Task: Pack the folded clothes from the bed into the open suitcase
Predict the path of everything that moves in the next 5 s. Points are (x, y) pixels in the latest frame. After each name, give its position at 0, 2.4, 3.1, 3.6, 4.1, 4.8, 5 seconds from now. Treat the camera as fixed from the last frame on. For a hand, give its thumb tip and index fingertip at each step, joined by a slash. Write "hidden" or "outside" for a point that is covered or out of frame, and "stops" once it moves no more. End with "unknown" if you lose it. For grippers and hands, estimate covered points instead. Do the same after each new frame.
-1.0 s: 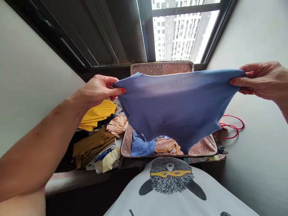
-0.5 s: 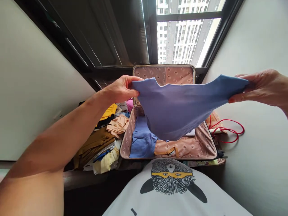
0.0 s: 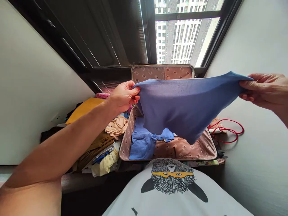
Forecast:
blue garment with white lining: (182, 107) (160, 135) (160, 137) (159, 136) (157, 137) (158, 137) (160, 138)
left hand: (144, 88)/(138, 91) (135, 153)/(143, 148) (155, 159)/(151, 159) (158, 159)/(160, 158) (146, 158)/(151, 158) (150, 155)/(150, 154) (155, 136)/(155, 135)
right hand: (238, 81)/(240, 86) (147, 155)/(143, 155) (179, 143)/(178, 140) (185, 144)/(183, 145) (177, 132)/(175, 133) (178, 132)/(182, 129) (180, 132)/(184, 130)

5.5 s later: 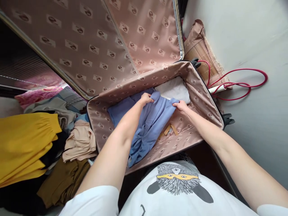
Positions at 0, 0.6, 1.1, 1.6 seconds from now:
blue garment with white lining: (151, 124) (152, 121) (144, 132) (146, 133)
left hand: (153, 101)/(153, 99) (149, 103)/(152, 99) (125, 151)/(131, 150) (136, 136)/(135, 133)
right hand: (173, 105)/(175, 103) (173, 116)/(172, 112) (137, 158)/(138, 152) unknown

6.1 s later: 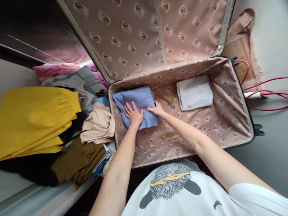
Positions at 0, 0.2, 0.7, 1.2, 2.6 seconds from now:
blue garment with white lining: (137, 105) (138, 106) (156, 117) (98, 154) (57, 157)
left hand: (143, 109)/(132, 101) (142, 108)/(131, 100) (158, 117)/(148, 107) (100, 168)/(60, 146) (164, 149)/(165, 139)
right hand: (146, 109)/(150, 101) (145, 107)/(149, 101) (162, 120)/(161, 120) (123, 159)/(120, 151) (195, 92)/(197, 92)

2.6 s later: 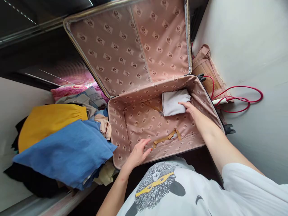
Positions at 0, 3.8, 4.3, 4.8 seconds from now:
blue garment with white lining: (68, 151) (61, 165) (42, 183) hidden
folded white garment: (176, 102) (44, 176) stops
left hand: (151, 149)/(152, 141) (82, 185)/(80, 180) (50, 184)/(4, 196) unknown
right hand: (179, 102)/(181, 102) (76, 135)/(62, 127) (60, 158)/(54, 159) unknown

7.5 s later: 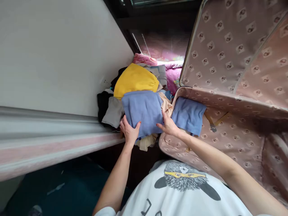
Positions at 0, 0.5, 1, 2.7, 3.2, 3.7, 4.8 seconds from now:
folded blue garment: (144, 112) (144, 112) (143, 113) (189, 138) (183, 129) (180, 132) (181, 137)
left hand: (139, 122)/(126, 115) (138, 121)/(136, 118) (140, 120)/(137, 117) (189, 151)/(188, 148) (173, 139)/(175, 137) (173, 143)/(175, 142) (140, 103)/(135, 95)
right hand: (157, 124)/(159, 110) (150, 118)/(155, 111) (151, 117)/(154, 109) unknown

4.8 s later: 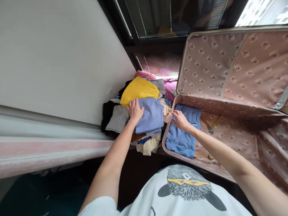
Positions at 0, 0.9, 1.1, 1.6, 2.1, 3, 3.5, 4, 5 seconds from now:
folded blue garment: (149, 115) (144, 127) (156, 134) (213, 127) (211, 124) (213, 122) stops
folded blue garment: hidden (147, 116) (147, 116) (147, 116) (147, 116) (147, 116) (147, 118) (143, 121) (207, 146)
left hand: (144, 108)/(140, 101) (135, 124)/(128, 121) (135, 107)/(142, 106) (177, 131)/(178, 131) (186, 143)/(183, 143) (146, 124)/(138, 114) (142, 117)/(132, 107) (141, 121)/(135, 109) (201, 153)/(194, 141)
right hand: (173, 120)/(171, 115) (152, 133)/(149, 122) (172, 135)/(166, 121) (218, 125)/(216, 122) (202, 131)/(202, 121) (154, 118)/(153, 110) (151, 108)/(151, 104) (149, 116)/(146, 114) (213, 144)/(214, 134)

